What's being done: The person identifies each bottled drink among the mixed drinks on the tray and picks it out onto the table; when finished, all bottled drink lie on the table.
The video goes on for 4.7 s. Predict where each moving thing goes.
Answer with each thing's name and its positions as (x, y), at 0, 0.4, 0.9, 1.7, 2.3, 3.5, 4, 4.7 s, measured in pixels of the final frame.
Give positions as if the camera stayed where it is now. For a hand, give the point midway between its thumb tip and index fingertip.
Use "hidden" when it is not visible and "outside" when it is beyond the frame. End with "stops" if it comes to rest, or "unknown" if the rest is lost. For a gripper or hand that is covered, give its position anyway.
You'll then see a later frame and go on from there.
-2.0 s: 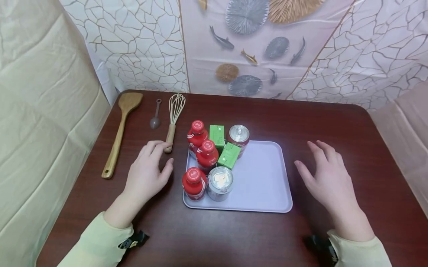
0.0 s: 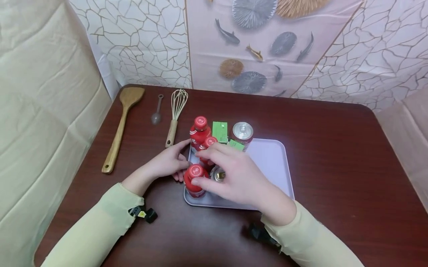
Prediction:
red drink bottle: (195, 182) (195, 181) (195, 181) (194, 188) (194, 197) (229, 210) (245, 204) (268, 182)
right hand: (200, 169) (196, 175) (197, 175) (194, 182) (192, 193) (228, 206) (248, 200) (276, 176)

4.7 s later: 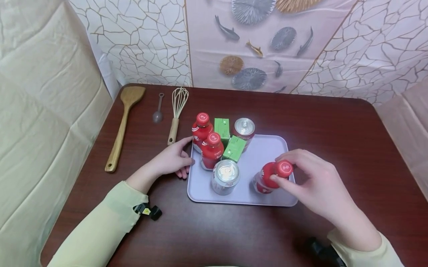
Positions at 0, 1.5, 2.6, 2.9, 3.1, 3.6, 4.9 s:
red drink bottle: (271, 177) (307, 136) stops
right hand: (278, 171) (321, 125) (320, 119) (317, 116) (312, 113) (289, 114) (219, 142)

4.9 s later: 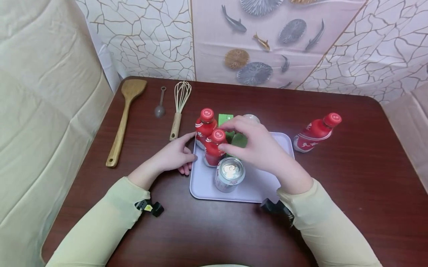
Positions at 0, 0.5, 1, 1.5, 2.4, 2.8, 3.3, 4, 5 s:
red drink bottle: (215, 148) (215, 148) (213, 152) (205, 161) (207, 184) (211, 190) (217, 195) (233, 201) (261, 197)
right hand: (224, 139) (219, 142) (215, 145) (208, 153) (210, 182) (214, 188) (221, 193) (238, 198) (269, 195)

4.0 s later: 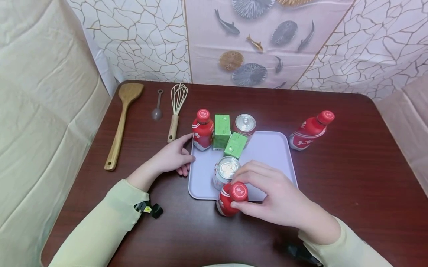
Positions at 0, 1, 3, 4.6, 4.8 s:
red drink bottle: (231, 200) (260, 195) (312, 186) (313, 152) (317, 150)
right hand: (235, 196) (265, 192) (324, 181) (329, 142) (332, 140)

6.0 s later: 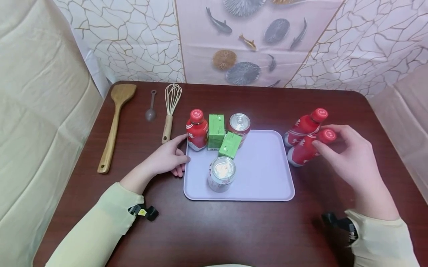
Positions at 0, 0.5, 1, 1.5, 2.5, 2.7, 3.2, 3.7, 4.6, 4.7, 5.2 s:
red drink bottle: (197, 130) (197, 130) (197, 130) (197, 130) (197, 134) (197, 135) (197, 139) (198, 148) (197, 178) (199, 181) (205, 191)
right hand: (322, 136) (305, 122) (240, 124) (208, 121) (198, 125) (198, 127) (198, 131) (200, 140) (199, 175) (201, 179) (209, 190)

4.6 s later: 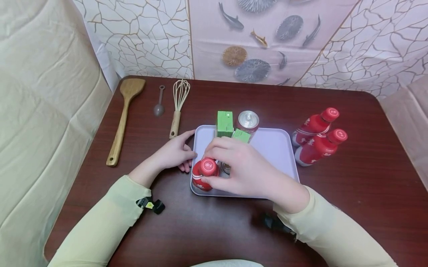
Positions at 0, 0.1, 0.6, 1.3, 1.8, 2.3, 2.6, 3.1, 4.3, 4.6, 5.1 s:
red drink bottle: (205, 174) (206, 178) (212, 187) (225, 195) (246, 193) (264, 193) (278, 193) (298, 194) (315, 192) (323, 181) (330, 172)
right hand: (208, 172) (210, 175) (218, 186) (233, 193) (253, 193) (273, 194) (288, 195) (311, 195) (330, 193) (340, 180) (347, 168)

